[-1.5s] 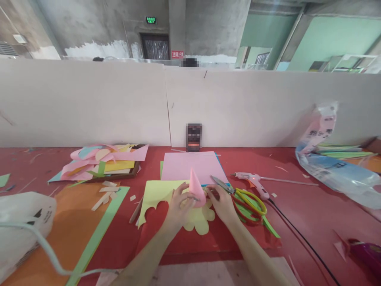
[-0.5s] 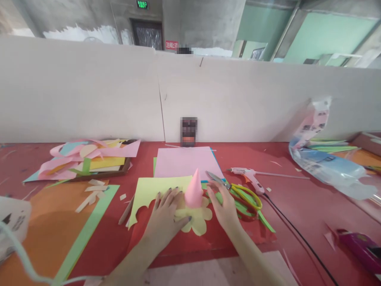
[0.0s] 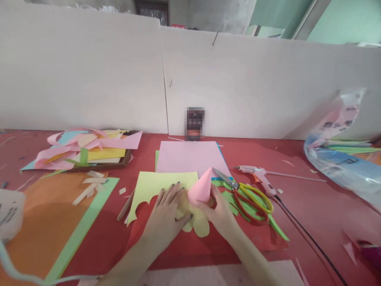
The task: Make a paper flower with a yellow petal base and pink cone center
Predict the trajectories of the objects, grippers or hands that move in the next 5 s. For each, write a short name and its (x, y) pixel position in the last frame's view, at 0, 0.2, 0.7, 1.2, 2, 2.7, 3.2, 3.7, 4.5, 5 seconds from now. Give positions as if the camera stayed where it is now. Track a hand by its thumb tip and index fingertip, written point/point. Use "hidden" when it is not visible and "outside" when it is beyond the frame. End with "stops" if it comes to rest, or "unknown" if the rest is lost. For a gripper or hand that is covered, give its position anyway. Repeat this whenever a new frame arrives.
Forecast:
pink paper cone: (201, 189) (199, 197) (196, 201) (194, 205) stops
left hand: (189, 214)/(187, 190) (189, 215)/(186, 191) (187, 218)/(187, 191) (190, 221)/(188, 194) (188, 223)/(186, 194) (187, 223)/(189, 196) (187, 221)/(187, 197) (188, 220)/(190, 200) (184, 221)/(186, 197) (185, 220)/(186, 198)
right hand: (197, 201)/(201, 185) (197, 207)/(198, 188) (197, 213)/(196, 190) (201, 214)/(198, 193) (207, 211)/(202, 194) (206, 208)/(204, 202) (204, 218)/(200, 202) (203, 216)/(201, 202) (204, 215)/(202, 201) (216, 198)/(214, 204)

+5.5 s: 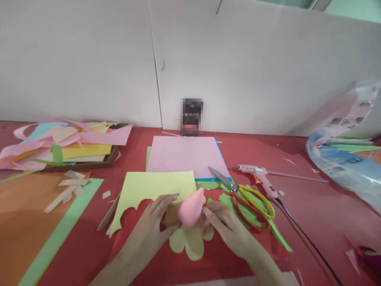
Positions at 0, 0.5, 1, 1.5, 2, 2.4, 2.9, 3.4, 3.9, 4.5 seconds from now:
yellow paper flower cutout: (190, 230) (190, 234) (187, 228) (190, 227) (189, 222) (190, 221) (187, 218) (190, 205) (186, 204) (185, 216)
left hand: (175, 221)/(178, 200) (168, 207)/(170, 215) (165, 204)/(169, 210) (175, 218)/(183, 206) (168, 210)/(171, 195) (169, 209)/(170, 194) (170, 209)/(170, 192) (170, 208)/(169, 210) (167, 206)/(167, 214) (172, 211)/(163, 223)
right hand: (207, 210)/(205, 238) (205, 213)/(202, 238) (204, 211)/(197, 224) (205, 206)/(199, 220) (214, 199)/(212, 205) (209, 203)/(208, 208) (207, 207)/(207, 194) (211, 202)/(210, 195) (203, 201)/(203, 206) (198, 207)/(197, 208)

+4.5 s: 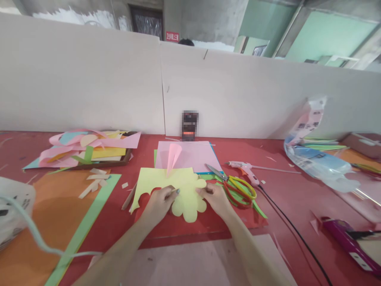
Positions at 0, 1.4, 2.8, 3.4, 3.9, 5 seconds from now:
yellow paper flower cutout: (188, 196) (189, 187) (187, 186) (183, 204) (185, 202) (192, 210)
left hand: (178, 191)/(172, 201) (174, 184)/(173, 193) (181, 189)/(177, 189) (181, 193)/(176, 202) (180, 192)/(173, 202) (183, 196)/(171, 206)
right hand: (198, 189)/(197, 191) (206, 183)/(204, 185) (196, 190)/(196, 189) (194, 195)/(196, 203) (193, 194)/(194, 196) (193, 196)/(195, 202)

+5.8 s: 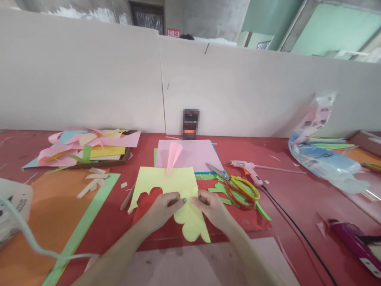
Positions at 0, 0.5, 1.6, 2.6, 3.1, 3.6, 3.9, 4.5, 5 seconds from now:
yellow paper flower cutout: (191, 216) (194, 208) (191, 210) (188, 204) (186, 207) (187, 200) (188, 198) (187, 198) (186, 188)
left hand: (185, 199)/(174, 208) (184, 195)/(177, 205) (181, 193)/(174, 204) (179, 191)/(175, 199) (176, 187)/(172, 198) (181, 192)/(178, 196) (178, 190)/(179, 193) (171, 184)/(175, 181) (186, 191)/(187, 205)
right hand: (192, 198)/(194, 206) (197, 193)/(201, 202) (196, 193)/(198, 201) (196, 192)/(200, 201) (195, 197)/(198, 203) (196, 193)/(200, 199) (197, 191)/(201, 196) (198, 200)/(198, 203) (202, 189)/(199, 190)

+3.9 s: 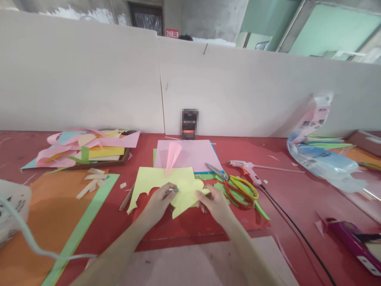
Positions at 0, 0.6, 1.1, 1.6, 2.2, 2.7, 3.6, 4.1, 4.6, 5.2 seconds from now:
yellow paper flower cutout: (187, 198) (186, 198) (186, 188) (190, 182) (190, 185) (191, 188) (188, 188) (188, 160) (185, 166) (187, 168)
scissors with red and yellow handles: (232, 183) (232, 183) (232, 183) (231, 181) (229, 180) (232, 167) (215, 184) (218, 185) (214, 187) (214, 187)
left hand: (177, 190)/(178, 193) (170, 184)/(174, 181) (186, 191)/(186, 205) (189, 183)/(190, 200) (188, 184)/(187, 196) (189, 186)/(187, 185) (186, 182)/(187, 181) (187, 156)/(187, 151) (185, 161)/(184, 154) (187, 163)/(188, 155)
right hand: (196, 191)/(200, 196) (197, 200)/(197, 203) (201, 188)/(198, 190) (236, 190)/(236, 183) (235, 188)/(236, 180) (234, 180)/(238, 166) (205, 187)/(209, 178) (212, 185)/(206, 182) (211, 190)/(203, 182) (208, 191)/(202, 183)

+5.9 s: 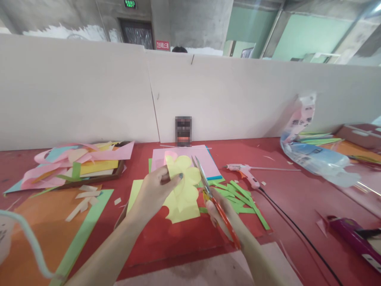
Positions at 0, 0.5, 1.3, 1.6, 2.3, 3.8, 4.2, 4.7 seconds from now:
yellow paper flower cutout: (185, 180) (185, 179) (181, 175) (181, 173) (189, 175) (182, 166) stops
scissors with red and yellow handles: (211, 196) (210, 196) (217, 192) (224, 189) (218, 192) (210, 198) stops
left hand: (183, 176)/(184, 167) (183, 176)/(185, 169) (179, 172)/(174, 173) (184, 173)/(180, 173) (196, 181)/(197, 184) (194, 170)/(197, 174) stops
right hand: (204, 201)/(199, 192) (204, 200)/(200, 195) (206, 195)/(211, 184) (209, 192)/(213, 188) (205, 196)/(208, 182) (202, 202)/(200, 193) stops

